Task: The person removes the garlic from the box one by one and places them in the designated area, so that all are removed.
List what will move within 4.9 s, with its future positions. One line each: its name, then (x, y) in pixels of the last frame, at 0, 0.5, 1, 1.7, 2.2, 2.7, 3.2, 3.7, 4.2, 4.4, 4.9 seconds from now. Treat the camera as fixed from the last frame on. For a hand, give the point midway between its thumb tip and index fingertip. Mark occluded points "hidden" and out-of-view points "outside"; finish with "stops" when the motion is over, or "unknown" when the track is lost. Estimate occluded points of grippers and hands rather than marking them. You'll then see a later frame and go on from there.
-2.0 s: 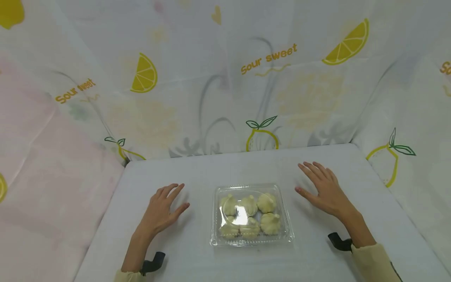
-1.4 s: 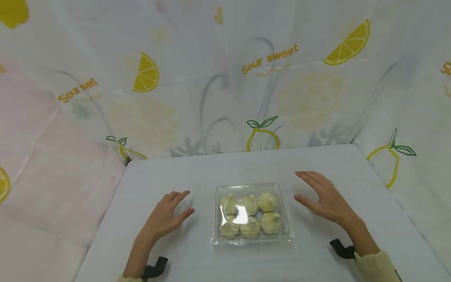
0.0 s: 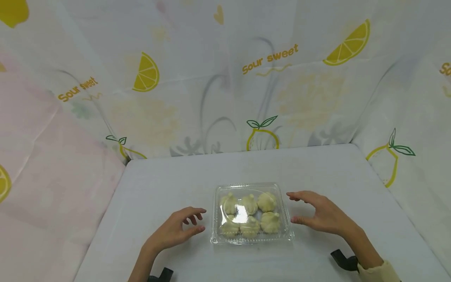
left hand: (199, 221) (201, 225) (202, 229) (204, 232) (205, 233) (205, 233) (206, 234) (207, 235) stops
right hand: (284, 209) (285, 215) (284, 222) (283, 226) stops

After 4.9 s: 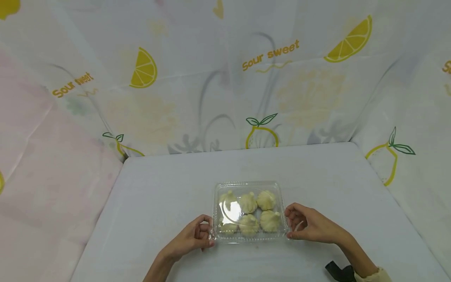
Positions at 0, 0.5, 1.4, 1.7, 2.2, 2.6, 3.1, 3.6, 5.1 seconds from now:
clear plastic clamshell box: (249, 211) (250, 210) (248, 212) (248, 212) (247, 211) (247, 206) (247, 201) stops
left hand: (209, 235) (214, 238) (208, 220) (205, 215) (201, 198) (201, 185) (202, 177) (204, 173) (206, 175)

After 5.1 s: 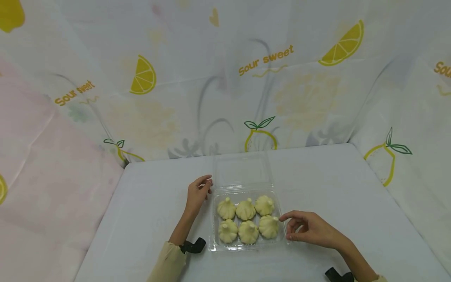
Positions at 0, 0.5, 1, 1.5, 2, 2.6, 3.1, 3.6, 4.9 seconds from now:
white garlic bulb: (228, 231) (228, 231) (228, 231) (228, 231) (228, 231) (227, 231) (228, 231) (220, 221) (198, 202)
left hand: (205, 179) (205, 180) (203, 187) (207, 204) (214, 220) (219, 230) (217, 227) (206, 218) (184, 198)

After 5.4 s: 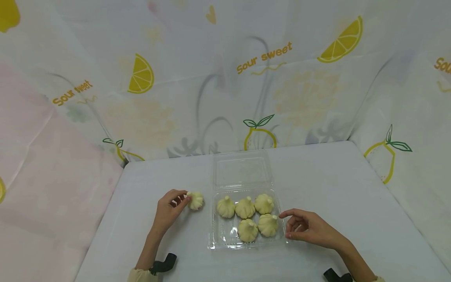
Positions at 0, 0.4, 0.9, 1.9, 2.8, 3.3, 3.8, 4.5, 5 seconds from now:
left hand: (183, 198) (185, 199) (186, 200) (218, 210) (240, 224) (245, 226) (247, 228) (245, 228) (237, 225)

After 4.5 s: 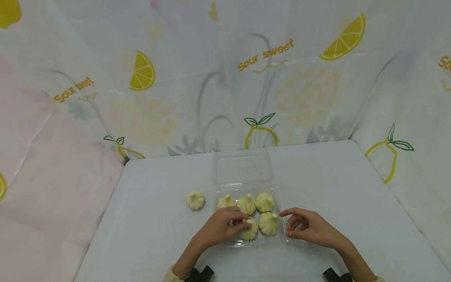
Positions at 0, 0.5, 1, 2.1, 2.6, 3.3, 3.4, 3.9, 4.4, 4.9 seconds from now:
white garlic bulb: (248, 229) (243, 227) (230, 219) (202, 213) (191, 212) (181, 210) (180, 208) (176, 203) stops
left hand: (245, 226) (238, 223) (223, 215) (191, 210) (183, 209) (171, 206) (170, 204) (166, 199) stops

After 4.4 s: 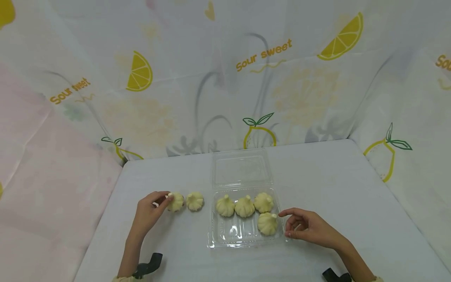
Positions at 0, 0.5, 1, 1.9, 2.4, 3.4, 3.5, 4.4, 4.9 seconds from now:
left hand: (165, 198) (166, 198) (168, 199) (170, 195) (181, 198) (209, 205) (212, 206) (230, 211) (239, 214)

